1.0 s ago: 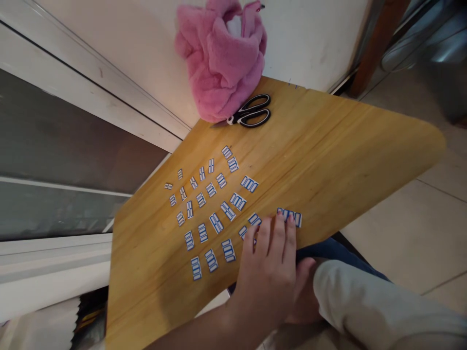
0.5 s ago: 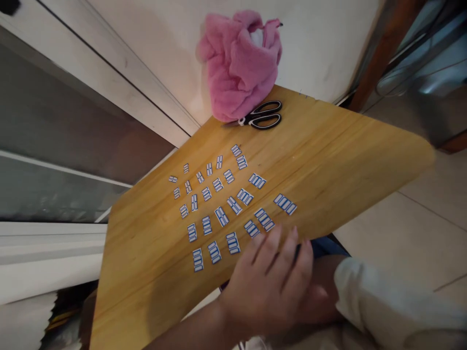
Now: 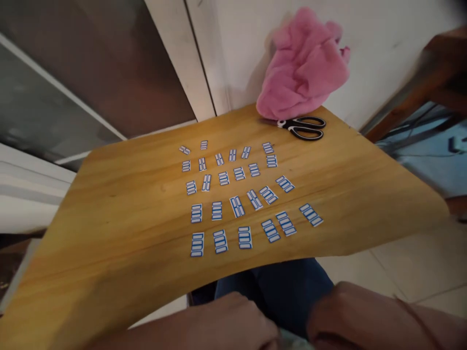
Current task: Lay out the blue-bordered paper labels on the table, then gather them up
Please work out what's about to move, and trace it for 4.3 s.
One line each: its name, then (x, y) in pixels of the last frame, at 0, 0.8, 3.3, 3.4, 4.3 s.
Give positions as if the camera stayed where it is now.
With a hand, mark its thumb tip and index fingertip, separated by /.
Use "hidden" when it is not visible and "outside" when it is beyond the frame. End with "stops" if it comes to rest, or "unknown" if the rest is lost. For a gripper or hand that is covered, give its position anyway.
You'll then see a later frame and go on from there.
blue-bordered paper label: (255, 199) (256, 200) (241, 205) stops
left hand: outside (268, 328)/(263, 325) unknown
right hand: (320, 336)/outside (256, 205)/(252, 190) (234, 210)/(233, 194) (234, 211)/(233, 195) (206, 185)/(206, 178)

